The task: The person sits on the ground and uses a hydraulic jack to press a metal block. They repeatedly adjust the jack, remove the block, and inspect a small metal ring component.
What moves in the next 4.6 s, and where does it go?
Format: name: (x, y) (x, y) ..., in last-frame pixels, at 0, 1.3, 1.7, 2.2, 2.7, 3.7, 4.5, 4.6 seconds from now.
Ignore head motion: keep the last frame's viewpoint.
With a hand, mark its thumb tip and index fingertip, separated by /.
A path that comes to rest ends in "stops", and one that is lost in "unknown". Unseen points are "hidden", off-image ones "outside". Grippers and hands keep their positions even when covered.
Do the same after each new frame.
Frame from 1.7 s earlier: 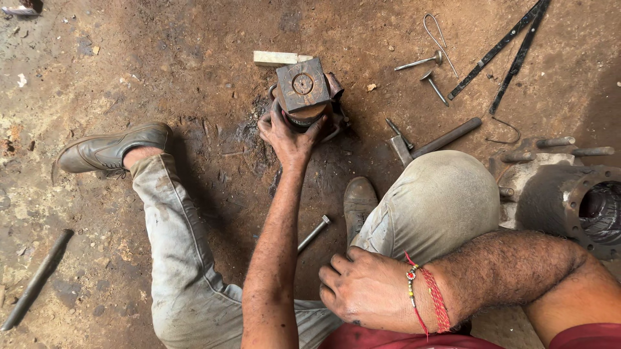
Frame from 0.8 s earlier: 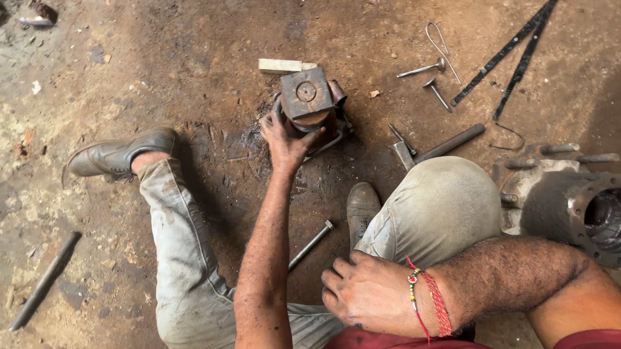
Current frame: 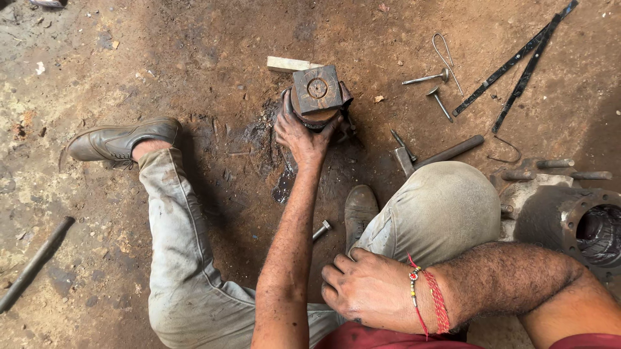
left hand: (341, 123)/(286, 95) (339, 128)/(289, 97) (325, 159)/(264, 135) (346, 218)/(336, 205) (336, 210)/(335, 204) (326, 209)/(327, 204) stops
right hand: (350, 308)/(346, 293) (359, 307)/(345, 289) (357, 301)/(349, 285) (354, 282)/(345, 268) (354, 290)/(346, 272) (344, 290)/(340, 278) (342, 286)/(337, 274) (340, 288)/(336, 274)

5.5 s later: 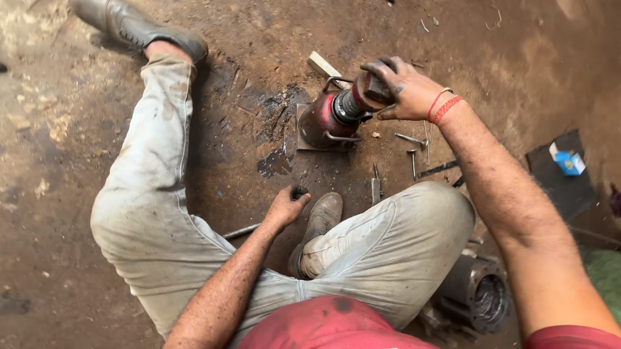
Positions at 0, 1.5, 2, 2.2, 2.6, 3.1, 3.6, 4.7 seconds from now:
long steel hex bolt: (242, 231) (242, 231) (242, 231) (242, 231) (242, 231) hidden hidden (349, 132)
left hand: (311, 194)/(306, 191) (362, 76)/(352, 49) (324, 28)/(336, 22) (304, 123)/(299, 120) (275, 157)/(283, 157) (267, 236)/(262, 226) (267, 233)/(255, 227) (344, 133)/(344, 161)
right hand: (379, 117)/(364, 63) (431, 56)/(378, 61) (430, 102)/(400, 103) (393, 120)/(383, 119) (413, 166)/(411, 146) (308, 238)/(308, 222) (321, 226)/(325, 212) (374, 163)/(373, 135)

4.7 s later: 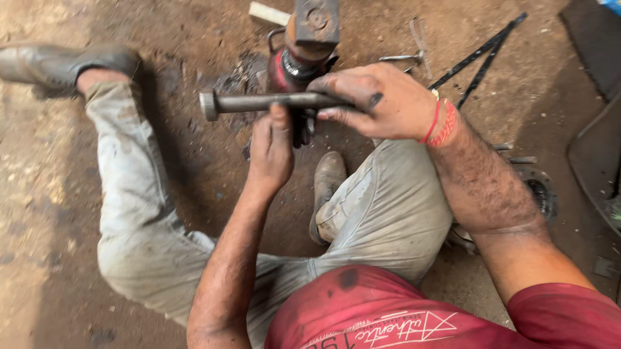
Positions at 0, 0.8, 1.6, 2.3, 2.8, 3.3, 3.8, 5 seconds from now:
long steel hex bolt: (277, 102) (392, 131) hidden hidden hidden hidden hidden hidden
left hand: (284, 99)/(301, 128) (237, 188)/(241, 186) (225, 184)/(259, 171) (195, 197)/(240, 163) (201, 186)/(231, 160) (198, 207)/(229, 180) (233, 197)/(244, 192) (252, 194)/(259, 193)
right hand: (327, 122)/(313, 89) (397, 137)/(405, 141) (435, 94)/(432, 94) (312, 190)/(308, 171) (317, 176)/(311, 157) (310, 192)/(308, 175) (307, 193)/(309, 176) (302, 197)/(303, 180)

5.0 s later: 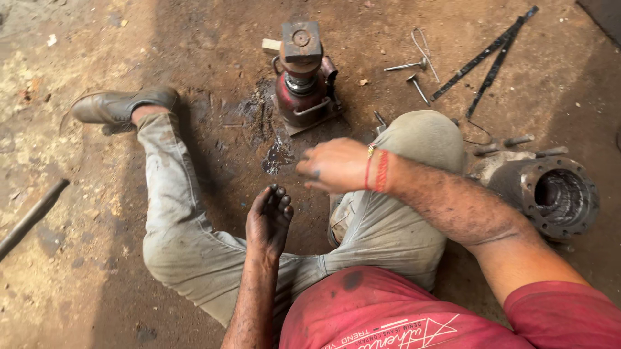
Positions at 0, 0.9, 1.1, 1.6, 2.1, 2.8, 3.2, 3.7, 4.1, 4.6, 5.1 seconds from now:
left hand: (266, 191)/(272, 190) (280, 178)/(287, 175) (282, 173)/(290, 171) (285, 172)/(292, 171) stops
right hand: (307, 187)/(308, 172) (318, 75)/(318, 64) (317, 80)/(318, 68) (316, 37)/(318, 14) (314, 58)/(310, 8) (309, 55)/(310, 10) (312, 53)/(309, 5) (312, 50)/(308, 1) (312, 52)/(307, 1) (305, 42)/outside (303, 24)/outside

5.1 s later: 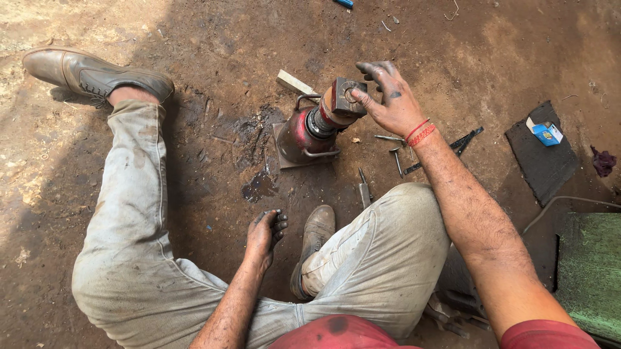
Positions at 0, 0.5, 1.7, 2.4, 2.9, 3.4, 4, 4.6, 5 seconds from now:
right hand: (352, 95)/(359, 65) (354, 92)/(360, 66) (351, 95)/(356, 75) (348, 100)/(357, 71) (339, 122)/(349, 78) (337, 122)/(345, 80) (327, 119)/(343, 78) (334, 127)/(346, 77) (348, 126)/(354, 80)

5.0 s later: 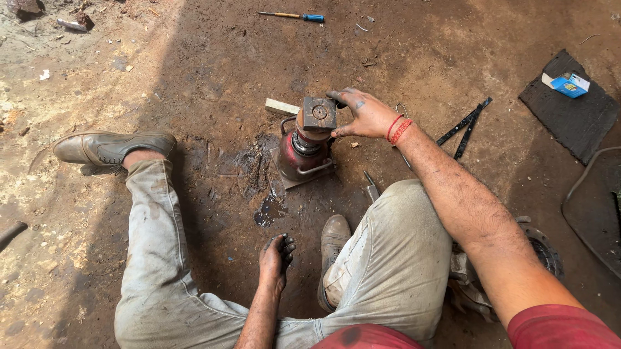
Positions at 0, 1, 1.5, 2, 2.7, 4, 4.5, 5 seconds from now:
right hand: (333, 136)/(329, 91) (337, 110)/(331, 92) (336, 106)/(330, 92) (331, 95)/(324, 81) (340, 77)/(333, 65) (321, 136)/(323, 95) (344, 93)/(346, 74) (347, 90)/(346, 68)

